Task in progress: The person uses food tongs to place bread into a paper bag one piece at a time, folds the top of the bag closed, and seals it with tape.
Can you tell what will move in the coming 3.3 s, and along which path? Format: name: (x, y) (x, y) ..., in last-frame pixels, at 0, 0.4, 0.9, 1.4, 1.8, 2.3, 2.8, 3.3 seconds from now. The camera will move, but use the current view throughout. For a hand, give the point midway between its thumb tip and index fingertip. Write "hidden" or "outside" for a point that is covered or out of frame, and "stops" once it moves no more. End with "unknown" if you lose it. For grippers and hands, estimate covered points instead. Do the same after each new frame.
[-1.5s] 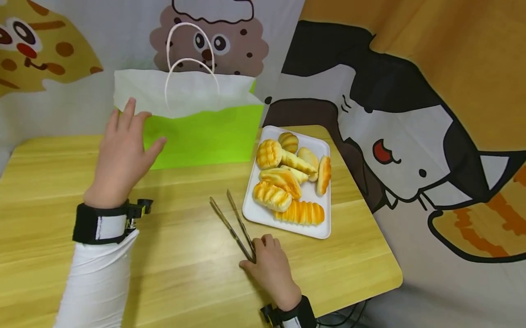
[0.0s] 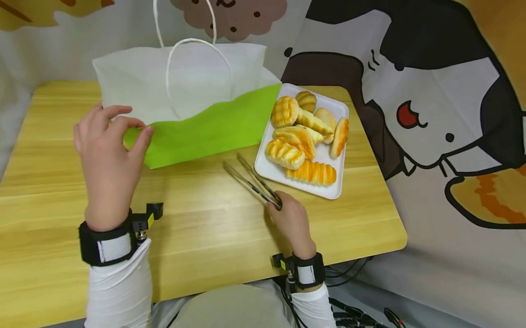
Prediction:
green paper bag: (189, 108) (186, 109) (190, 104) (196, 99) (200, 93) (200, 92) (201, 93) (201, 96)
metal food tongs: (255, 183) (262, 184) (322, 181) (325, 181) (319, 177) (314, 179) (320, 178) (351, 177)
pale twisted bread roll: (285, 154) (285, 154) (285, 154) (285, 154) (285, 154) (285, 154) (284, 151) (313, 136)
left hand: (145, 127) (146, 129) (150, 135) (160, 140) (159, 135) (166, 141) stops
right hand: (273, 198) (276, 202) (331, 207) (336, 208) (332, 208) (326, 206) (334, 208) (363, 209)

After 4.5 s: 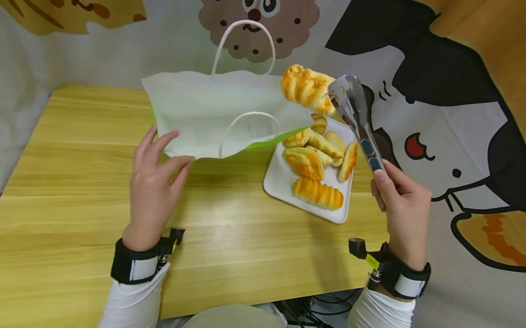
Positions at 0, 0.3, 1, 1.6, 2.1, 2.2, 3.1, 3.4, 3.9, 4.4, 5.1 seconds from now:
metal food tongs: (364, 135) (337, 135) (296, 143) (292, 144) (301, 142) (306, 141) (354, 161) (358, 173) (361, 200) (358, 211) (356, 225)
pale twisted bread roll: (308, 89) (284, 103) (249, 123) (223, 138) stops
right hand: (379, 171) (362, 172) (318, 166) (312, 165) (321, 167) (326, 168) (360, 193) (364, 204) (368, 227) (368, 235) (367, 249)

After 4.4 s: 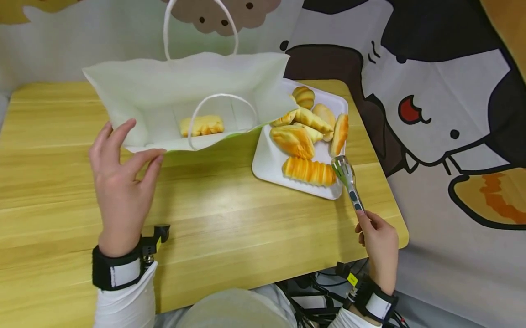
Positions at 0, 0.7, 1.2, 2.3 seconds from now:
metal food tongs: (352, 190) (350, 203) (347, 202) (365, 207)
long orange ridged bread: (309, 171) (309, 171) (307, 171) (323, 161)
right hand: (363, 213) (363, 227) (361, 223) (376, 231)

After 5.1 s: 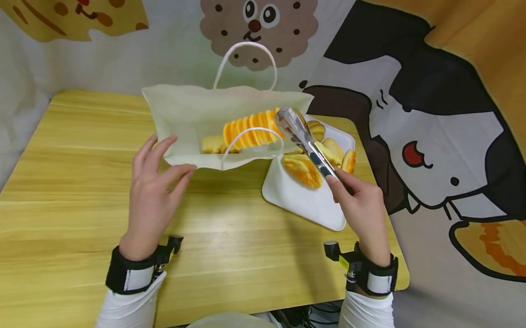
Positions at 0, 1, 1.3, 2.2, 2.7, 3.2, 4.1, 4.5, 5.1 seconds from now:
metal food tongs: (309, 148) (324, 142) (339, 148) (346, 184) (341, 193) (337, 198) (331, 209) (318, 205) (315, 200)
long orange ridged bread: (254, 129) (270, 140) stops
right hand: (333, 177) (343, 175) (356, 183) (354, 212) (351, 216) (349, 222) (343, 228) (333, 222) (331, 224)

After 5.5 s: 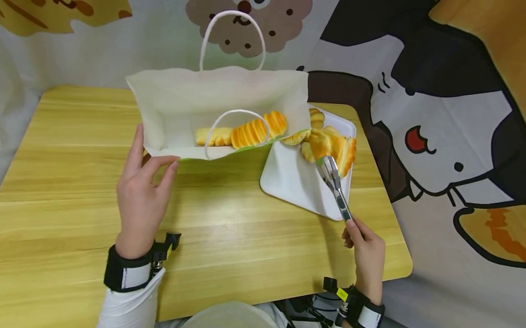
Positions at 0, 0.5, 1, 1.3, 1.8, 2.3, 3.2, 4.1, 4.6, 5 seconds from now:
metal food tongs: (337, 190) (364, 178) (360, 164) (347, 163) (332, 157) (323, 143) (254, 138) (266, 137) (278, 138) (280, 147)
triangular pastry: (327, 148) (361, 120) (339, 97) (306, 106) (275, 119) (262, 110) (203, 133) (215, 143) stops
right hand: (353, 221) (377, 212) (382, 195) (373, 189) (361, 175) (353, 158) (279, 142) (297, 145) (308, 156) (309, 171)

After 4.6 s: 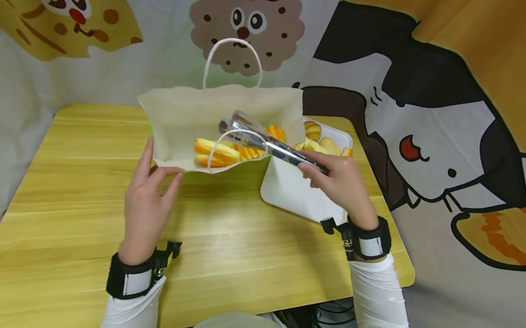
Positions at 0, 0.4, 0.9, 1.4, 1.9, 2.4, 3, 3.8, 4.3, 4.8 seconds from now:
metal food tongs: (274, 146) (276, 154) (283, 154) (292, 162) (320, 172) (348, 194) (335, 199) (329, 195) (324, 192) (336, 203)
right hand: (302, 162) (303, 176) (307, 185) (313, 194) (334, 205) (359, 222) (347, 224) (339, 216) (334, 214) (347, 226)

